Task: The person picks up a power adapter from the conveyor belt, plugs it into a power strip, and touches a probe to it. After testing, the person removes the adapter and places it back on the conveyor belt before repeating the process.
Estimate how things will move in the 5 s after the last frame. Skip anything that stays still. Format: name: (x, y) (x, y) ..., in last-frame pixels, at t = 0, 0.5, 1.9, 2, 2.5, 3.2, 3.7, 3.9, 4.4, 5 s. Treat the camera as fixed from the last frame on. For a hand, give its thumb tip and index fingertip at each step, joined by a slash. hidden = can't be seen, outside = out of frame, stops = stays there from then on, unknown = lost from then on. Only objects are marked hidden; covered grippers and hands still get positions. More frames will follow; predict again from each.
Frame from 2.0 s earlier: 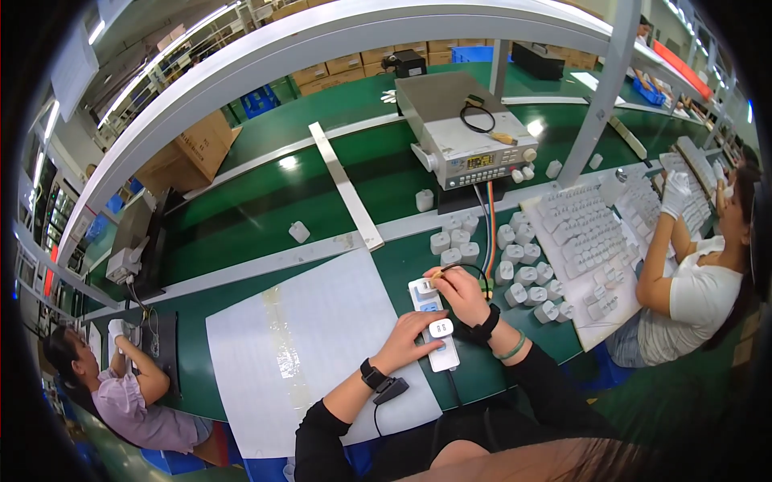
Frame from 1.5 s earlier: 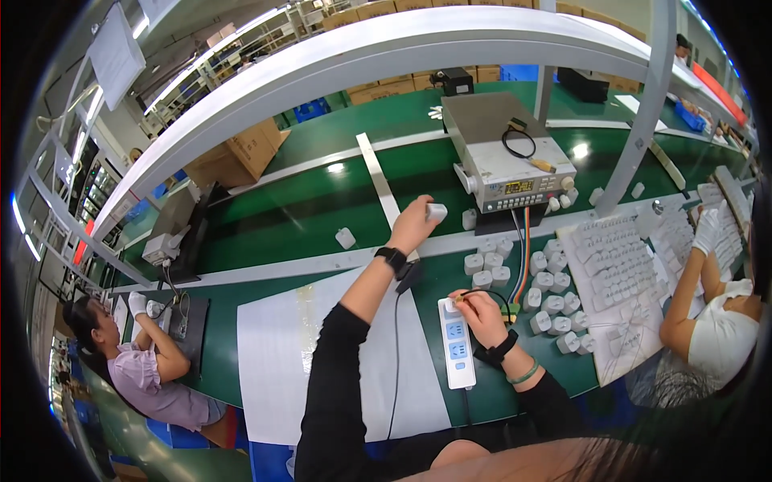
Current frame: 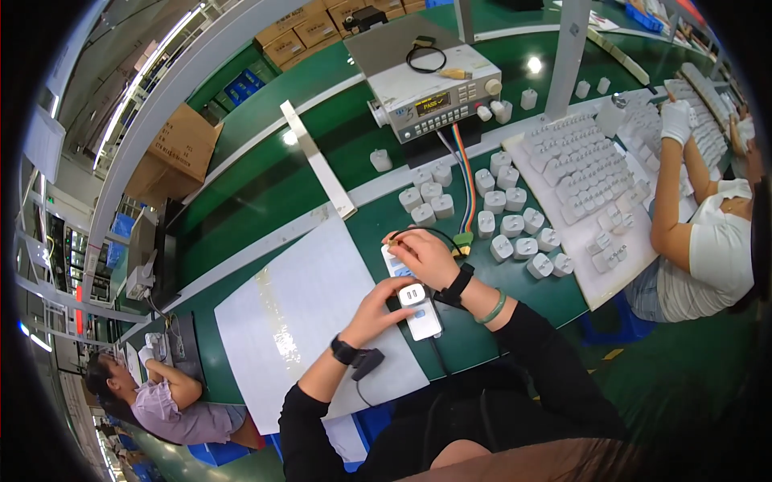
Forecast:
black test probe cable with gold plug: (397, 236) (405, 227) (414, 283) (413, 284) (434, 267) (433, 258) (415, 274) (416, 272) (412, 281) (409, 285)
white power adapter: (393, 251) (397, 251) (372, 163) (372, 163) (372, 163) (372, 163) (372, 163) (372, 163) hidden hidden
left hand: (409, 308)/(405, 278) (399, 264)/(394, 240) (328, 240)/(326, 221) (320, 262)/(318, 244) (335, 317)/(327, 299) (310, 311)/(310, 299) (273, 322)/(273, 316) (310, 287)/(316, 282) (406, 296)/(406, 266) (422, 305)/(425, 275)
right hand: (393, 251)/(392, 244) (397, 242)/(391, 234) (409, 301)/(405, 291) (408, 300)/(403, 291) (430, 280)/(424, 275) (432, 268)/(426, 266) (409, 286)/(407, 278) (407, 289)/(411, 282) (403, 304)/(398, 298) (408, 302)/(403, 295)

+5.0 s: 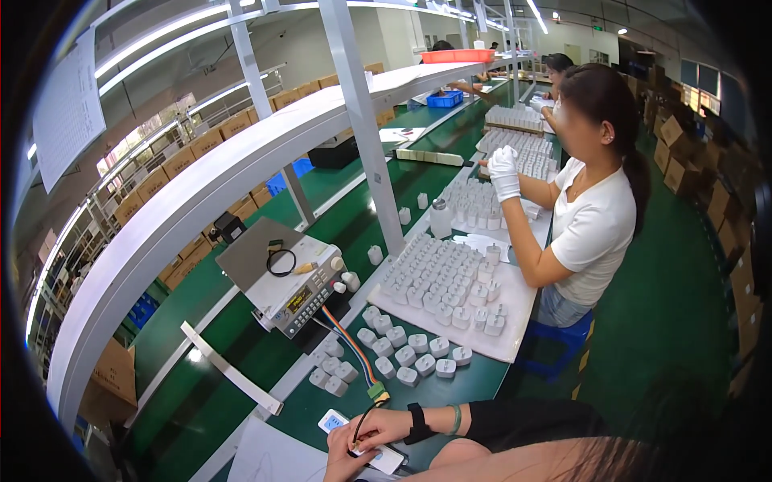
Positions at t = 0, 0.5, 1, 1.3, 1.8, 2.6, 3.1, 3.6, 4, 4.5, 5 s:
black test probe cable with gold plug: (356, 437) (363, 428) (359, 413) (358, 423) (359, 427) (370, 410) (371, 410) (373, 412) (362, 428) stops
white power adapter: (359, 449) (357, 443) (277, 413) (266, 358) (287, 353) (287, 353) (287, 353) hidden hidden hidden hidden
white power adapter: (320, 377) (320, 377) (320, 377) (320, 377) (320, 377) (320, 377) (320, 377) (320, 377) (319, 382) (290, 352) (291, 354)
left hand: (380, 447)/(367, 426) (379, 452)/(368, 433) (287, 425)/(270, 410) (271, 365)/(258, 355) (292, 370)/(281, 357) (333, 379)/(319, 365) (336, 381)/(324, 369) (338, 382)/(326, 371) (330, 391)/(318, 378) (295, 358)/(283, 350) (297, 362)/(285, 354)
right hand: (363, 449)/(357, 447) (365, 440)/(355, 440) (354, 426)/(346, 424) (353, 438)/(345, 434) (353, 441)/(345, 438) (366, 425)/(361, 422) (367, 425)/(362, 421) (370, 428)/(365, 425) (358, 440)/(350, 435) (358, 441)/(351, 437) (362, 444)/(353, 440)

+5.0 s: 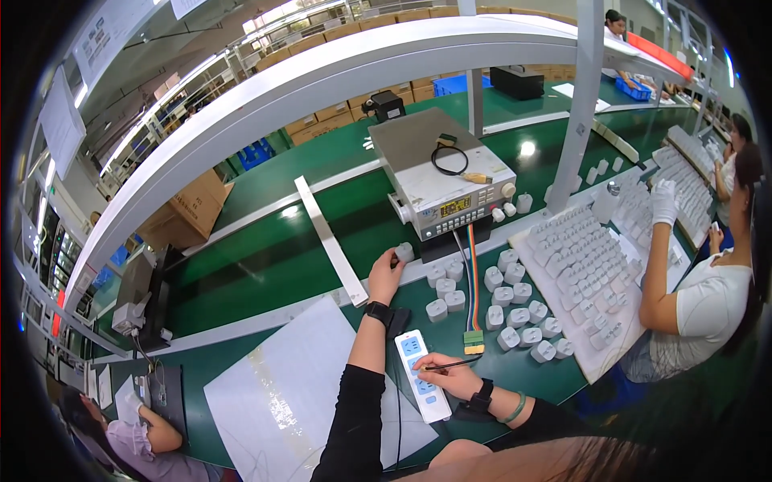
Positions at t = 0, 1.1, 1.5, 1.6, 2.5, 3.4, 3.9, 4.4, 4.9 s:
white power adapter: (437, 310) (435, 304) (432, 303) (432, 302) (390, 247) (409, 243) (409, 243) (409, 243) hidden
white power adapter: (435, 276) (435, 276) (435, 276) (435, 276) (435, 276) (435, 276) (436, 275) (401, 265) (384, 260)
left hand: (403, 262)/(395, 248) (434, 316)/(433, 297) (432, 314)/(429, 295) (432, 312)/(429, 294) (393, 257)/(383, 243) (428, 290)/(425, 265) (430, 288)/(426, 268) (396, 273)/(387, 258) (378, 263)/(369, 250)

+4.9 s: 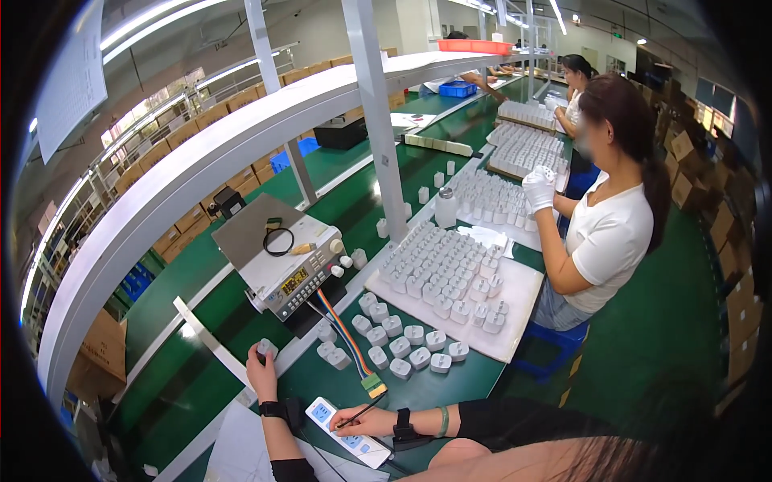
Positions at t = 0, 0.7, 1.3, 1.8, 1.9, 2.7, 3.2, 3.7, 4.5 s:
white power adapter: (339, 358) (339, 358) (339, 358) (339, 358) (339, 358) (339, 358) (339, 358) (342, 362) (278, 342)
left hand: (270, 353)/(257, 344) (271, 354)/(261, 342) (275, 352)/(263, 340) (279, 350)/(267, 338) (271, 350)/(262, 339) (344, 362)/(336, 334) (347, 367)/(345, 345) (345, 369)/(341, 349) (279, 349)/(268, 336)
right hand: (339, 435)/(332, 431) (346, 433)/(339, 429) (353, 427)/(345, 422) (352, 425)/(345, 421) (351, 428)/(344, 423) (349, 431)/(343, 427) (350, 430)/(344, 426) (349, 432)/(343, 427) (340, 437)/(335, 432)

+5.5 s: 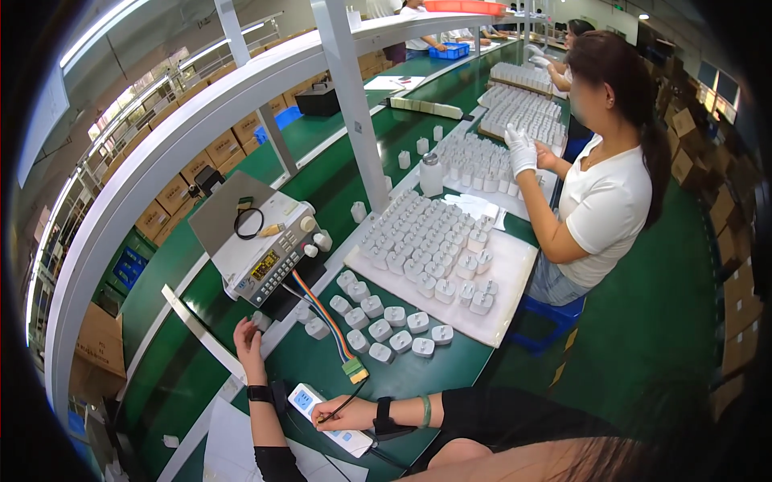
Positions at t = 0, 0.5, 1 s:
left hand: (258, 335)/(248, 321) (297, 335)/(293, 322) (308, 337)/(302, 319)

